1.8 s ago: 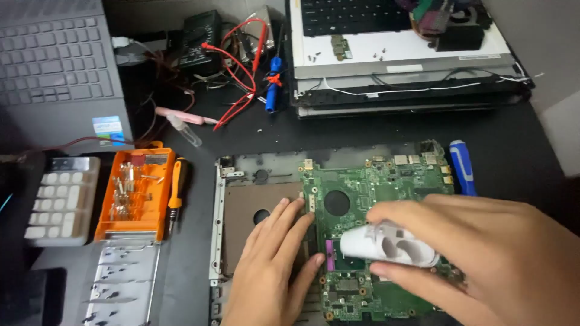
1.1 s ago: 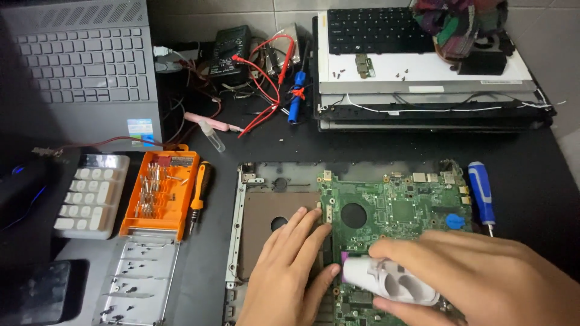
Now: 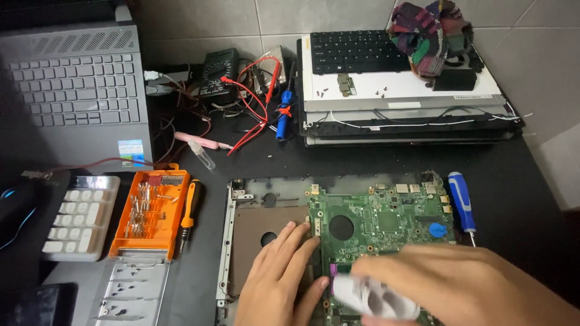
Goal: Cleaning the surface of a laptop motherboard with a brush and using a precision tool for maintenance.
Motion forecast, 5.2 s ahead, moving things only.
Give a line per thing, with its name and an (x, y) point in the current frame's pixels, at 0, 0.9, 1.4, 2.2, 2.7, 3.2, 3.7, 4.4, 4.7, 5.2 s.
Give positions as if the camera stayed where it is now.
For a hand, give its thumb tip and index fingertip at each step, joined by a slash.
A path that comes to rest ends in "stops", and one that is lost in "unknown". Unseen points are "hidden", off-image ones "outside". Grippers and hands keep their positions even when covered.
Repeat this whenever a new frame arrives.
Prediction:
white cleaning brush: (375, 296) (427, 259) outside (500, 303) (493, 227) (483, 204) (470, 173) (451, 188) (429, 207) (433, 194)
right hand: outside/(361, 287) (423, 286)/(406, 242) outside outside/(486, 319) (491, 252)/(472, 213) (486, 225)/(470, 176) (473, 189)/(472, 156) (452, 207)/(446, 172) (430, 225)/(423, 192) (430, 216)/(436, 193)

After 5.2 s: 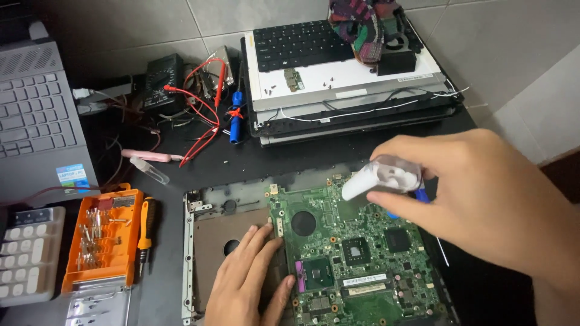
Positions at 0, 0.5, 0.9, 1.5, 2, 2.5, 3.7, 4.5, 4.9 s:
white cleaning brush: (379, 179) (358, 226) (349, 226) (344, 238) (339, 286) (346, 276) (334, 278) (345, 226) (352, 239)
right hand: (378, 201)/(381, 178) (360, 244)/(354, 221) (352, 244)/(342, 222) (345, 267)/(324, 235) (339, 321)/(326, 272) (343, 303)/(327, 264) (337, 312)/(314, 265) (344, 257)/(333, 217) (354, 269)/(337, 234)

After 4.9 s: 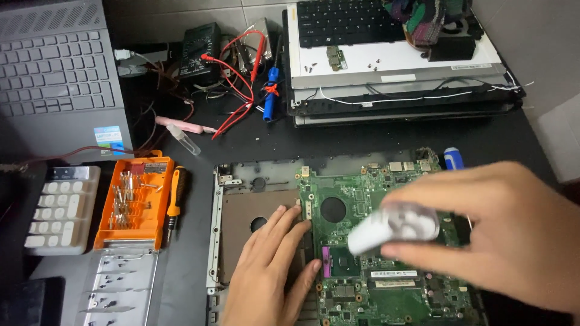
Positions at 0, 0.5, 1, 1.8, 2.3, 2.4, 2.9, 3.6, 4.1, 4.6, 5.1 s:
white cleaning brush: (391, 228) (400, 239) (399, 237) (403, 241) (407, 247) (410, 220) (412, 243) (420, 221) (437, 209) (445, 206) (415, 211)
right hand: (390, 259)/(376, 221) (400, 264)/(389, 223) (401, 262)/(386, 220) (407, 266)/(388, 221) (407, 273)/(389, 226) (408, 246)/(390, 211) (421, 264)/(399, 230) (423, 239)/(419, 210) (434, 230)/(418, 206) (443, 229)/(430, 204) (419, 227)/(415, 198)

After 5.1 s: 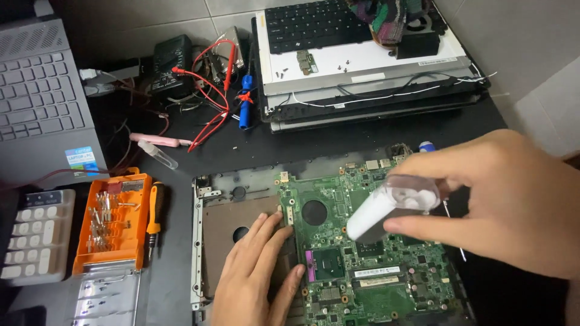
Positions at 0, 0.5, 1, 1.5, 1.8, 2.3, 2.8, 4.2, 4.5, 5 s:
white cleaning brush: (390, 209) (375, 188) (414, 144) (424, 136) (421, 144) (441, 153) (444, 241) (351, 258) (345, 230) (327, 172)
right hand: (394, 225)/(389, 196) (375, 215)/(364, 188) (411, 165)/(408, 140) (420, 149)/(422, 122) (421, 160)/(419, 129) (436, 172)/(419, 142) (442, 262)/(425, 249) (349, 284)/(346, 252) (345, 256)/(339, 224) (331, 196)/(322, 157)

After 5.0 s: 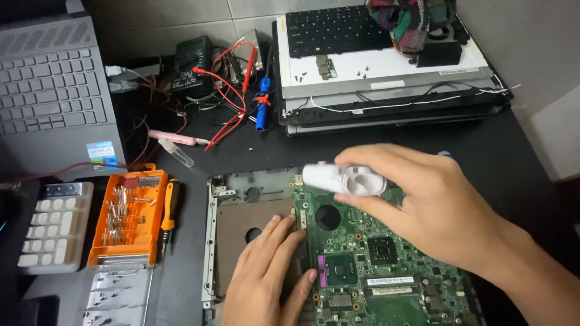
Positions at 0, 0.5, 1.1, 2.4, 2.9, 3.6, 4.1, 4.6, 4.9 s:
white cleaning brush: (343, 179) (334, 195) (343, 178) (400, 193) (398, 222) (332, 277) (258, 275) (235, 279) (227, 280)
green laptop motherboard: (377, 251) (377, 251) (377, 251) (377, 251) (377, 251) (377, 251) (377, 251) (378, 258) (389, 254)
left hand: (314, 269)/(304, 233) (313, 267)/(305, 233) (313, 267)/(303, 232) (313, 268)/(303, 231) (313, 268)/(303, 233) (302, 321)/(302, 243) (278, 287)/(283, 267) (242, 277)/(249, 262) (234, 277)/(244, 264)
right hand: (346, 203)/(339, 164) (336, 221)/(325, 183) (343, 201)/(339, 166) (399, 220)/(393, 187) (398, 236)/(384, 201) (317, 308)/(347, 267) outside/(352, 256) outside/(367, 271) outside/(377, 277)

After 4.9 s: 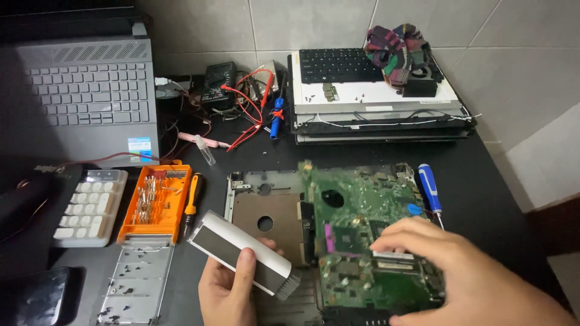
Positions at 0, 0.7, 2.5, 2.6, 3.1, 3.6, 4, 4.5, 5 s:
white cleaning brush: (243, 254) (240, 281) (256, 274) (246, 271) (239, 231) (310, 172) (320, 176) (339, 188) (293, 150)
green laptop motherboard: (378, 235) (443, 199) hidden (364, 237) stops
left hand: (249, 250)/(256, 244) (272, 275)/(255, 277) (297, 281)/(284, 270) (290, 276)/(279, 269) (271, 235)/(258, 215) (330, 179)/(324, 184) (337, 198)/(329, 190) (347, 210)/(337, 201) (312, 175)/(306, 159)
right hand: (389, 322)/(368, 257) (534, 230)/(518, 200) unknown

